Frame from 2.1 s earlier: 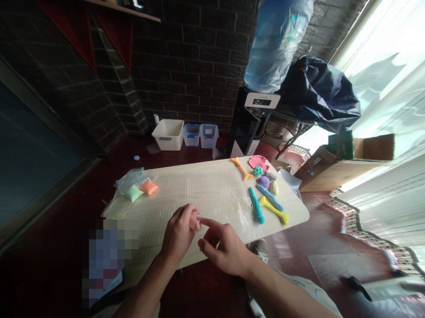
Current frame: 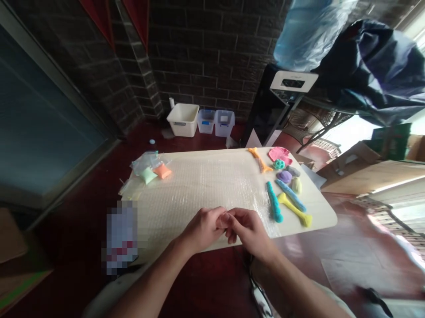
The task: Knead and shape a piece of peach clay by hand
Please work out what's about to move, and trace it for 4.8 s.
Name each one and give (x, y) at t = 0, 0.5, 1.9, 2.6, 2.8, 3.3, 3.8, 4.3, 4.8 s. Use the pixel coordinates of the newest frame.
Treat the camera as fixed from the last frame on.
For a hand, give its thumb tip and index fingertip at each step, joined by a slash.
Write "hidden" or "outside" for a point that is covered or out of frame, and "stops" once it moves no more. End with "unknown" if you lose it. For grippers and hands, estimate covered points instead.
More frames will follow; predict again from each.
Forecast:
peach clay in clear plastic wrapper: (224, 220) (226, 217) (217, 222) (217, 235) (219, 236) (225, 212) (216, 210) (199, 213) (195, 214)
left hand: (229, 221)/(226, 228) (233, 225)/(225, 226) (230, 236)/(226, 214) (226, 253)/(230, 228) (227, 257)/(231, 234) (218, 215)/(216, 216) (207, 207)/(205, 211) (191, 210)/(188, 217) (188, 212)/(187, 221)
right hand: (225, 213)/(221, 226) (226, 213)/(231, 215) (222, 244)/(213, 219) (218, 270)/(214, 251) (216, 268)/(215, 253) (235, 218)/(224, 209) (233, 209)/(227, 218) (208, 209)/(204, 198) (194, 211)/(198, 205)

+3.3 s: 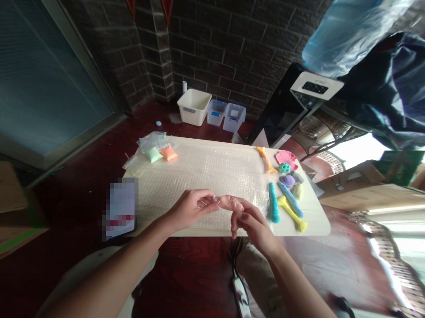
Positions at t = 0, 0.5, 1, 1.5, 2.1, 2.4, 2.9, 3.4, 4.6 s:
peach clay in clear plastic wrapper: (227, 203) (219, 200) (203, 200) (198, 200) (200, 201) (200, 200) (203, 199) (202, 204) (210, 210)
left hand: (220, 205)/(217, 206) (210, 196)/(208, 200) (195, 196)/(191, 202) (193, 197)/(190, 205) (197, 197)/(191, 207) (195, 193)/(189, 202) (194, 206)/(202, 190) (212, 211)/(205, 205) (223, 226)/(207, 215)
right hand: (237, 210)/(227, 201) (236, 202)/(228, 210) (213, 198)/(208, 187) (197, 197)/(201, 192) (192, 208)/(196, 202) (207, 196)/(204, 189) (200, 201)/(203, 192) (210, 204)/(204, 196) (219, 215)/(209, 208)

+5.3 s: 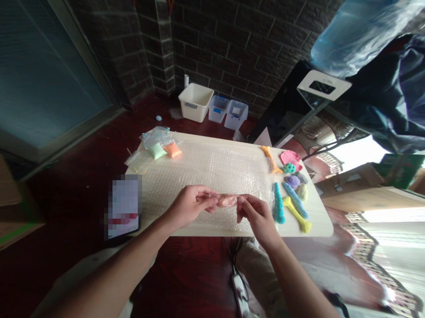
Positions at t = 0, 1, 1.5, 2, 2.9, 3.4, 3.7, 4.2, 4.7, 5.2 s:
peach clay in clear plastic wrapper: (226, 201) (227, 216) (223, 222) (226, 207) (216, 201) (217, 197) (223, 205) (225, 199) stops
left hand: (221, 200)/(219, 196) (228, 206)/(224, 209) (226, 199)/(219, 191) (230, 198)/(228, 208) (230, 207)/(222, 199) (229, 204)/(211, 208) (235, 216)/(223, 214) (233, 203)/(228, 201) (228, 199)/(226, 197) (226, 200)/(227, 197)
right hand: (239, 197)/(235, 207) (230, 203)/(230, 208) (232, 201)/(234, 219) (229, 205)/(232, 219) (231, 206)/(229, 214) (225, 211)/(225, 218) (229, 206)/(228, 218) (235, 203)/(235, 217) (240, 199)/(233, 192) (233, 204)/(229, 192)

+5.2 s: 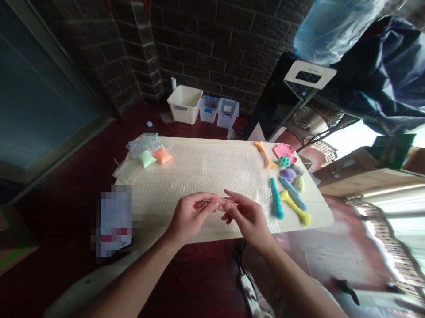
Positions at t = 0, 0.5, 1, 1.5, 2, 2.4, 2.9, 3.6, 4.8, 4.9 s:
left hand: (219, 203)/(220, 200) (220, 206)/(219, 203) (222, 205)/(219, 203) (223, 205)/(219, 205) (223, 202)/(223, 202) (217, 196)/(222, 198) (208, 188)/(211, 192) (210, 190)/(208, 202) (210, 193)/(210, 184) (212, 194)/(212, 183)
right hand: (227, 207)/(223, 194) (234, 209)/(228, 212) (229, 209)/(226, 213) (229, 204)/(225, 201) (227, 206)/(222, 206) (229, 201)/(224, 206) (234, 199)/(227, 193) (224, 210)/(227, 204) (224, 213)/(224, 203) (227, 210)/(224, 205)

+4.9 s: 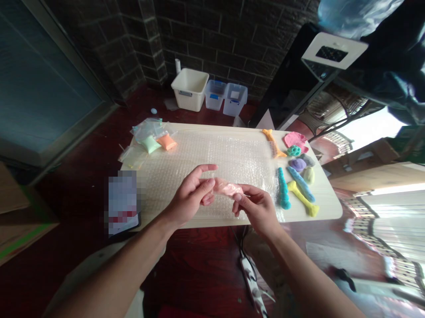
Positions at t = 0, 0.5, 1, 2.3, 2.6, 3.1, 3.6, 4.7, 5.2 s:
peach clay in clear plastic wrapper: (227, 188) (221, 187) (227, 185) (228, 185) (230, 191) (224, 188) (222, 196) (228, 189) (227, 189)
left hand: (217, 180)/(217, 170) (213, 180)/(213, 171) (213, 179)/(216, 180) (217, 183)/(211, 184) (223, 195)/(216, 197) (210, 184)/(210, 188) (222, 184)/(216, 188) (216, 187)/(208, 196) (220, 190)/(222, 175)
right hand: (232, 197)/(229, 192) (232, 194)/(233, 193) (246, 184)/(239, 186) (237, 196)/(238, 190) (238, 199)/(235, 188) (229, 200)/(232, 195) (229, 203)/(227, 194) (235, 193)/(232, 189) (235, 187)/(232, 191)

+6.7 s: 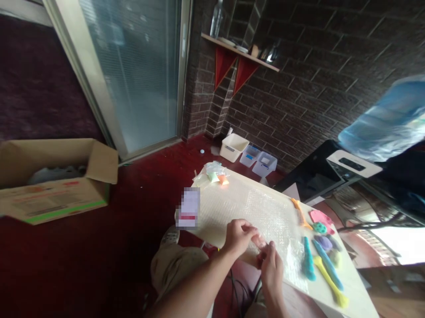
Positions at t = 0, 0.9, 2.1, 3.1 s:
peach clay in clear plastic wrapper: (259, 241) (258, 236) (264, 236) (270, 233)
right hand: (272, 240)/(261, 257) (273, 237)/(263, 246) (275, 234)/(262, 244) (283, 238)/(271, 249)

